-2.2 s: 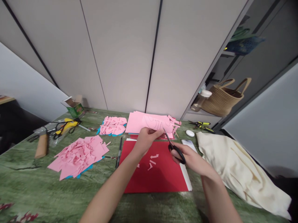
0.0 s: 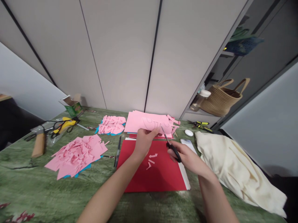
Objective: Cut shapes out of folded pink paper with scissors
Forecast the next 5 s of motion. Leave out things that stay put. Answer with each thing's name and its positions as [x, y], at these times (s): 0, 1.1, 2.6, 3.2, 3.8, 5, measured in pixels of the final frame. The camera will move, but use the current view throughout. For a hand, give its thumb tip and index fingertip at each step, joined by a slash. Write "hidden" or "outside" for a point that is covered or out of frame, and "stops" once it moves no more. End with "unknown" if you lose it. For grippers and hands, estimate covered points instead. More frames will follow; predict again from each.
folded pink paper with drawn outlines: [156, 126] [157, 127] [158, 127] [158, 135] [155, 129] [158, 135]
left hand: [160, 128]/[161, 130] [162, 129]/[161, 130] [161, 128]/[161, 129] [153, 132]/[154, 132] [149, 128]/[151, 129] [158, 132]/[158, 132]

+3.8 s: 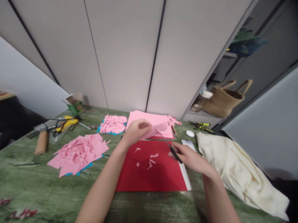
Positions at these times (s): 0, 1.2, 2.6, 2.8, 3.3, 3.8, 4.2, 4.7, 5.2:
folded pink paper with drawn outlines: [157, 129] [160, 135] [162, 134] [161, 132] [158, 129] [160, 129] [160, 131] stops
left hand: [151, 128]/[153, 129] [160, 132]/[160, 132] [158, 130]/[157, 131] [157, 130]/[157, 132] [154, 126]/[154, 128] [157, 126]/[156, 129] [157, 127]/[156, 130] stops
right hand: [169, 153]/[178, 156] [167, 150]/[171, 156] [167, 147]/[168, 152] [165, 147]/[167, 150] [169, 150]/[170, 153] stops

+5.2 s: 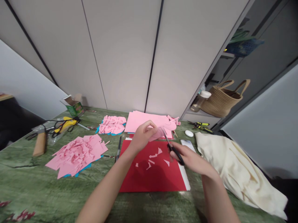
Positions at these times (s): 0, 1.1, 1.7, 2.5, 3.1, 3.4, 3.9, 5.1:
black-handled scissors: [170, 147] [170, 146] [169, 145] [170, 145] [171, 144] [171, 144] [170, 143] [171, 140]
left hand: [158, 129]/[156, 132] [158, 128]/[155, 130] [157, 127]/[155, 130] [156, 127]/[155, 130] [157, 128]/[155, 135] [159, 129]/[157, 136] [158, 129]/[156, 135] [163, 130]/[162, 131]
right hand: [169, 151]/[170, 154] [168, 150]/[172, 154] [167, 150]/[169, 153] [166, 149]/[173, 153] [167, 147]/[172, 153] [169, 147]/[171, 153] [167, 146]/[170, 151] [167, 143]/[171, 148]

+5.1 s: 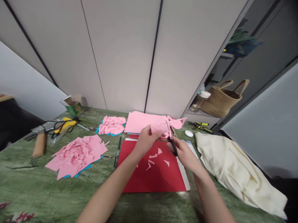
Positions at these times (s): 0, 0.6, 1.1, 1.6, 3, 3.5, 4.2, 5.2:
black-handled scissors: [171, 140] [167, 154] [171, 149] [168, 151] [170, 149] [171, 148] [167, 145] [169, 144]
folded pink paper with drawn outlines: [161, 128] [158, 126] [155, 131] [156, 133] [156, 126] [156, 124] [159, 126] [163, 131]
left hand: [163, 130]/[162, 131] [151, 124]/[148, 124] [153, 125]/[151, 129] [153, 126]/[151, 131] [152, 124]/[152, 130] [153, 124]/[151, 130] [156, 128]/[157, 130] [161, 133]/[159, 138]
right hand: [167, 143]/[171, 148] [165, 159]/[169, 162] [170, 154]/[173, 160] [167, 155]/[169, 161] [171, 153]/[168, 160] [170, 151]/[168, 158] [165, 146]/[165, 153] [167, 145]/[163, 150]

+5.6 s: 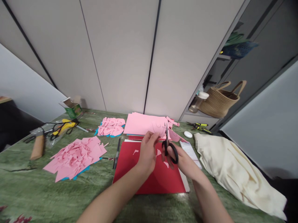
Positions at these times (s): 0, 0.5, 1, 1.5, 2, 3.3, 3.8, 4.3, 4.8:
black-handled scissors: [168, 145] [171, 146] [173, 146] [174, 147] [174, 147] [168, 148] [166, 149] [165, 147] [164, 146]
folded pink paper with drawn outlines: [161, 130] [161, 128] [161, 126] [160, 126] [159, 127] [154, 124] stops
left hand: [159, 133]/[158, 138] [159, 131]/[159, 136] [159, 130]/[156, 136] [160, 131]/[155, 135] [157, 131]/[156, 135] [152, 127]/[151, 132] [152, 128]/[151, 133] [152, 127]/[151, 132] [154, 127]/[153, 131]
right hand: [166, 146]/[163, 153] [170, 148]/[172, 159] [173, 150]/[172, 157] [172, 151]/[175, 158] [171, 152]/[177, 158] [167, 150]/[166, 158] [164, 151]/[164, 159] [162, 149]/[165, 157] [161, 148]/[163, 154]

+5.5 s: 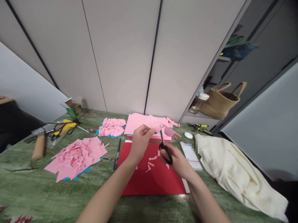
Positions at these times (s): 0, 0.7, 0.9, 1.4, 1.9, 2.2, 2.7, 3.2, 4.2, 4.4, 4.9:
black-handled scissors: [164, 146] [163, 147] [163, 147] [164, 147] [164, 147] [164, 147] [165, 146] [164, 146] [164, 145] [165, 145] [164, 157]
folded pink paper with drawn outlines: [158, 126] [158, 126] [158, 126] [158, 126] [158, 126] [158, 126] [157, 126] [157, 126] [157, 127] [157, 127] [151, 127]
left hand: [155, 128]/[155, 131] [155, 128]/[156, 130] [155, 129]/[157, 129] [157, 129]/[157, 132] [156, 130]/[157, 131] [157, 130]/[158, 129] [156, 129]/[158, 129] [157, 130]/[158, 130] [157, 129]/[158, 129] [156, 130]/[158, 129] [148, 126]/[146, 128]
right hand: [160, 149]/[161, 154] [159, 148]/[161, 156] [159, 149]/[161, 155] [159, 148]/[161, 155] [160, 148]/[163, 155] [160, 148]/[163, 155] [160, 149]/[163, 155] [160, 149]/[163, 155] [160, 149]/[165, 155] [160, 149]/[166, 155] [165, 161]/[166, 160]

